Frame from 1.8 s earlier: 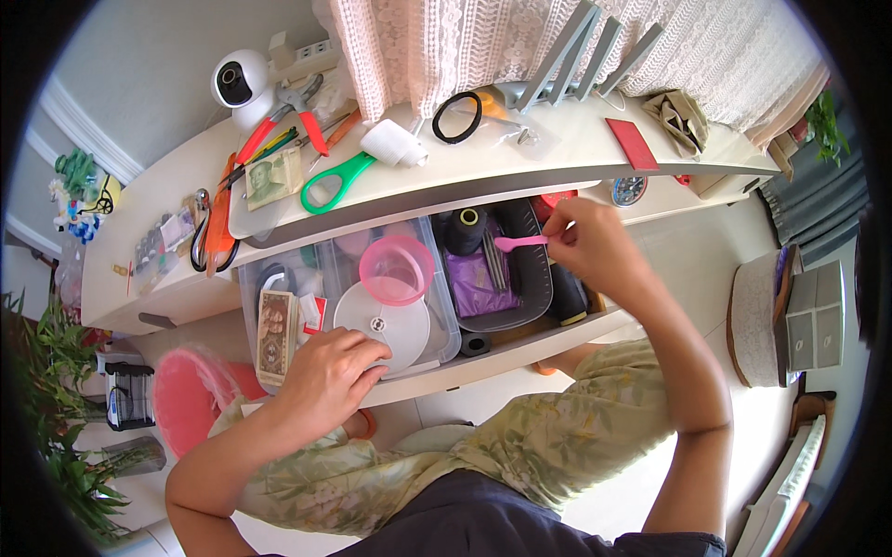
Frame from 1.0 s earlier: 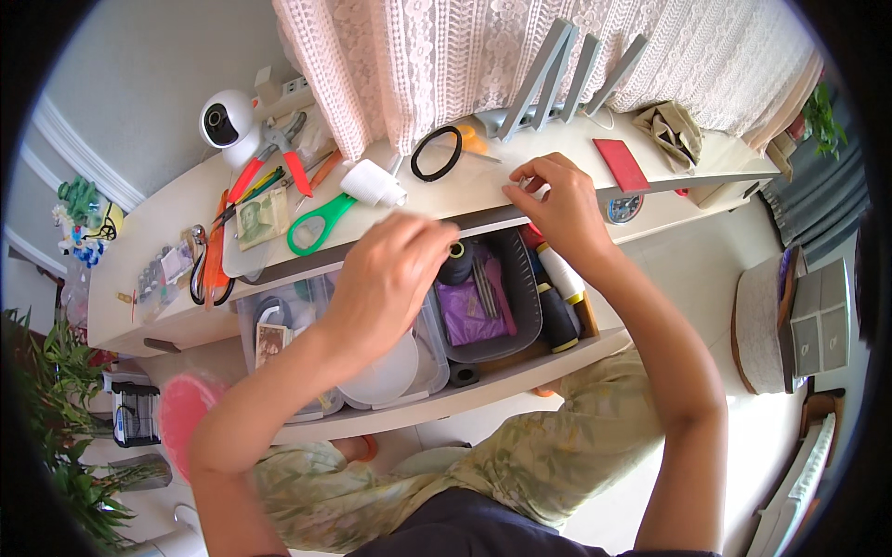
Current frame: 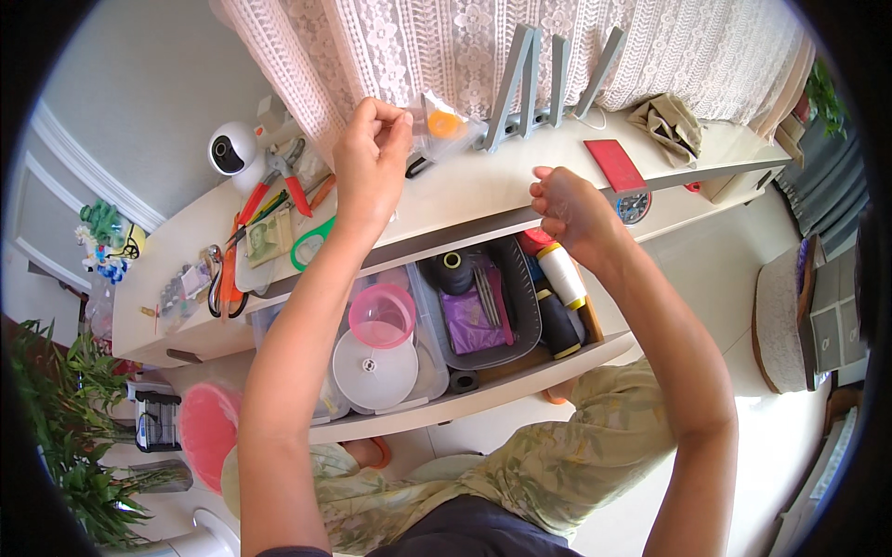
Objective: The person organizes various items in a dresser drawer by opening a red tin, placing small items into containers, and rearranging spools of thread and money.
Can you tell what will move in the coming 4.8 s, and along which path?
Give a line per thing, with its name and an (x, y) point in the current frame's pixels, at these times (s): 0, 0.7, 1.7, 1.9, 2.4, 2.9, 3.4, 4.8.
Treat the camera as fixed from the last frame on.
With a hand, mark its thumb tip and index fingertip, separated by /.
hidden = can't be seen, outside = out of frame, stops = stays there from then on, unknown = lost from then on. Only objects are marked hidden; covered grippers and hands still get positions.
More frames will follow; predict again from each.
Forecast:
small clear bag with metal part: (540, 218) (542, 251) (553, 281) (519, 293) (505, 271) hidden hidden hidden
clear bag with orange tape roll: (445, 127) (460, 190) (437, 255) (419, 263) (403, 325) (414, 346) (423, 352) (488, 276)
left hand: (409, 118)/(404, 125) (402, 175)/(409, 177) (433, 268)/(423, 231) (414, 275)/(407, 245) (396, 336)/(395, 314) (409, 354)/(408, 338) (417, 359)/(418, 353) (436, 402)/(456, 378)
right hand: (538, 167)/(530, 171) (491, 203)/(480, 209) (503, 243)/(504, 272) (511, 260)/(503, 269) (518, 260)/(508, 253) (514, 270)/(518, 270) (519, 265)/(514, 256) (506, 269)/(503, 262)

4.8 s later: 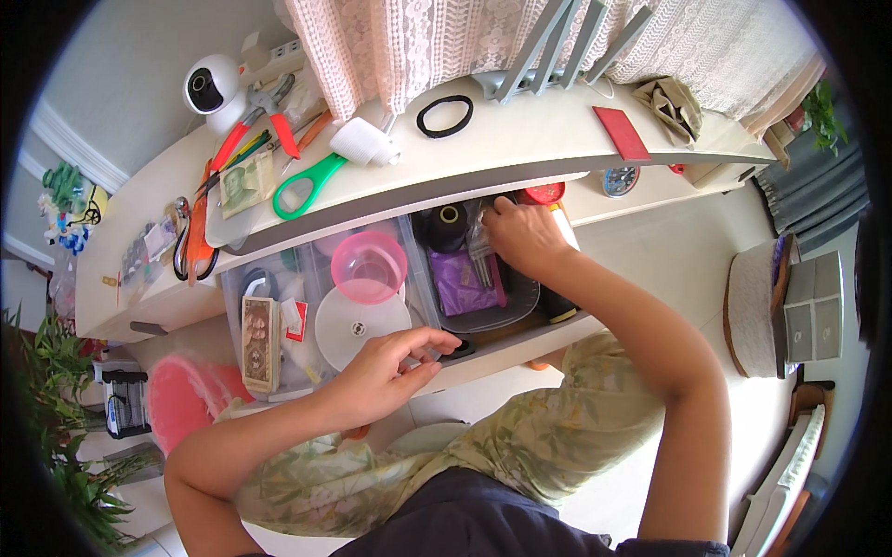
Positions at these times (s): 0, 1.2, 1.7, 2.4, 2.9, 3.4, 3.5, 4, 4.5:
flat red booklet: (622, 134) (510, 222) (485, 223) (483, 233) stops
round pink plastic cup: (368, 266) (368, 266) (368, 266) (396, 262) (430, 277) (371, 281) (365, 277) (336, 283) (330, 283)
white tape rolls: (362, 142) (362, 142) (362, 142) (362, 142) (362, 142) (362, 142) (369, 135) (324, 311) (325, 289)
left hand: (434, 368)/(454, 342) (447, 378)/(463, 361) (439, 380)/(455, 361) (359, 315)/(375, 298) (393, 335)/(405, 311) (400, 329)/(341, 235) (396, 327)/(337, 232) (371, 337)/(319, 247) (357, 329)/(310, 245)
right hand: (498, 229)/(496, 221) (531, 234)/(525, 216) (510, 229)/(508, 229) (457, 247)/(457, 247) (451, 267)/(439, 248) (382, 151)/(379, 132) (375, 136)/(369, 118) (343, 315)/(331, 298) (378, 171)/(365, 159)

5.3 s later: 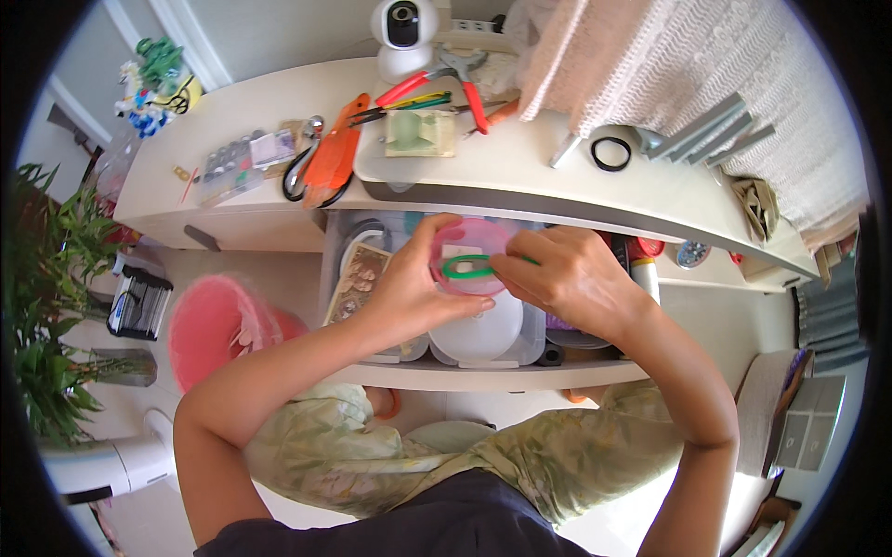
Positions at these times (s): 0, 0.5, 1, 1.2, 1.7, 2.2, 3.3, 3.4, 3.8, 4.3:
round pink plastic cup: (471, 256) (476, 264) (351, 260) (318, 255) (204, 252) (209, 265) hidden hidden (203, 267) (198, 291)
white tape rolls: (463, 256) (408, 256) (349, 255) (324, 250) (214, 254) (221, 268) hidden hidden (218, 268) (222, 272)
green-handled magnifier: (481, 266) (465, 285) (357, 271) (325, 266) (216, 252) (217, 265) hidden hidden (214, 264) (219, 292)
small brass thimbles: (181, 173) (181, 173) (181, 173) (181, 173) (181, 173) (172, 200) hidden hidden (208, 281) (202, 301)
thin red stick: (188, 185) (188, 185) (188, 185) (188, 185) (188, 185) hidden (202, 187) (197, 187) (166, 220) (174, 258)
left hand: (488, 307)/(462, 222) (499, 329)/(474, 234) (381, 306)/(343, 225) (350, 301)/(316, 220) (236, 265)/(198, 239) (245, 273)/(205, 260) unknown
right hand: (527, 280)/(515, 270) (492, 305)/(485, 291) (378, 149)/(366, 137) (321, 138)/(309, 130) (222, 160)/(209, 150) (178, 202)/(176, 195) (218, 171)/(221, 167) (217, 173)/(220, 169) (186, 221)/(192, 219) (203, 267)/(198, 250)

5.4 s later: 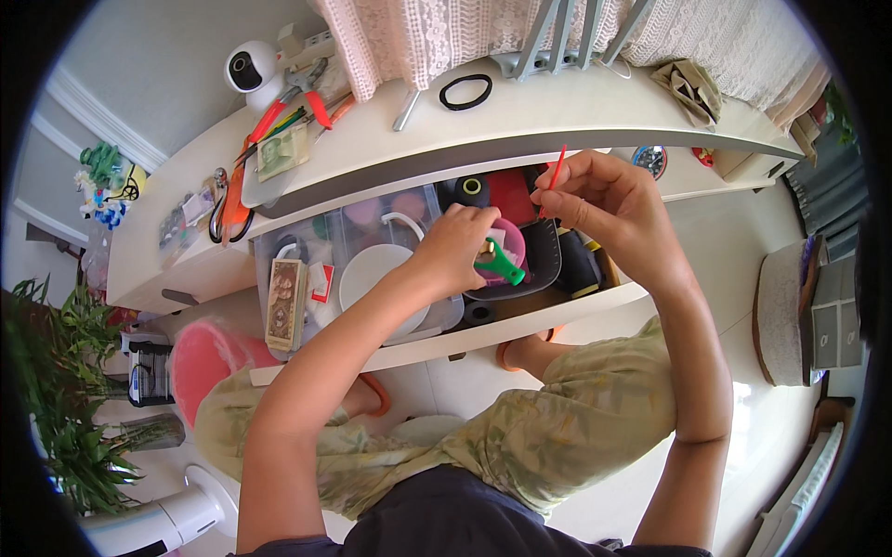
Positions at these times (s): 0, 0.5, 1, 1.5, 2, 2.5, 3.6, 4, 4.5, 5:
round pink plastic cup: (502, 251) (505, 265) (505, 262) (481, 272) stops
green-handled magnifier: (500, 265) (497, 285) (497, 286) (484, 284) stops
thin red stick: (556, 170) (526, 173) (526, 170) (468, 185) (415, 222) (392, 238) (412, 196) (414, 188) (204, 245) (280, 400)
clear plastic bobbin box: (177, 231) (177, 231) (177, 231) (177, 231) (177, 231) (177, 231) (180, 250) (163, 267) (181, 331) (298, 460)
left hand: (481, 273)/(493, 212) (480, 265)/(507, 250) (477, 272)/(513, 247) (255, 250)/(256, 231) (277, 301)/(263, 297) (178, 257)/(166, 265) (170, 276)/(171, 279) (155, 297)/(158, 298) (170, 358)/(176, 344) (270, 495)/(246, 388)
right hand: (546, 202)/(544, 189) (524, 201)/(521, 194) (516, 202)/(516, 193) (466, 210)/(462, 209) (420, 243)/(427, 241) (406, 260)/(405, 258) (426, 220)/(422, 221) (431, 212)/(412, 210) (277, 374)/(223, 254) (389, 489)/(283, 413)

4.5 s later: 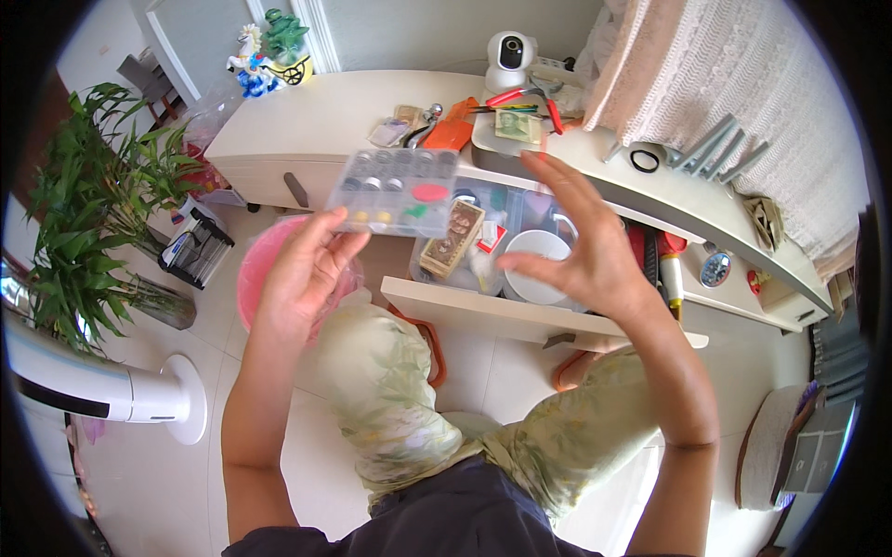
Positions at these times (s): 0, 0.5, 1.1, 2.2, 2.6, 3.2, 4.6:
thin red stick: (544, 142) (571, 262) hidden (529, 275) (506, 233) (474, 398) (433, 394)
clear plastic bobbin box: (396, 192) (515, 332) (516, 363) (499, 374) (492, 383) (493, 381) (445, 366)
left hand: (334, 215)/(342, 208) (458, 367)/(453, 268) (504, 418)/(473, 300) (488, 422)/(443, 314) (483, 426)/(457, 319) (440, 353)/(455, 315) (424, 384)/(395, 308)
right hand: (505, 266)/(533, 158) (550, 397)/(572, 272) (529, 411)/(536, 372) (535, 321)/(540, 293) (513, 260)/(513, 250) (507, 411)/(494, 396) (563, 330)/(559, 317)

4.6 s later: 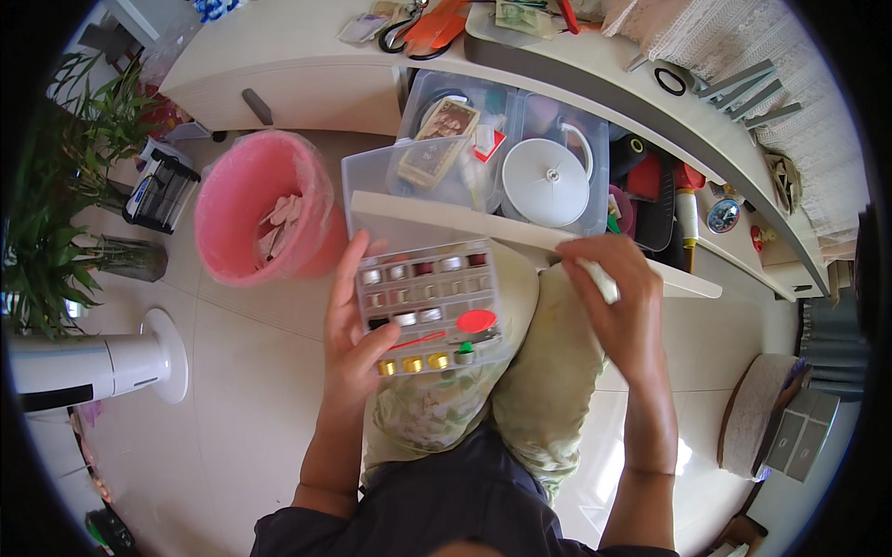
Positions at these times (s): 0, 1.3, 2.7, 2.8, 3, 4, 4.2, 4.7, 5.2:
thin red stick: (415, 341) (433, 337) hidden hidden hidden hidden hidden hidden hidden
clear plastic bobbin box: (429, 309) (439, 306) (459, 301) (459, 301) (457, 303) (470, 304) (467, 303) (458, 288) (464, 290)
red and white needle packet: (486, 143) (528, 242) (445, 347) (445, 345) (441, 341) (450, 336) (446, 337) (436, 318) hidden
left hand: (404, 330)/(366, 233) (412, 323)/(366, 236) (408, 309)/(390, 235) unknown
right hand: (578, 266)/(574, 248) (558, 231)/(547, 223) (483, 328)/(475, 319) (481, 330)/(474, 321) (482, 328)/(481, 312) (560, 217)/(560, 174) (518, 226)/(513, 174) (511, 352)/(506, 292) (506, 314)/(512, 290)

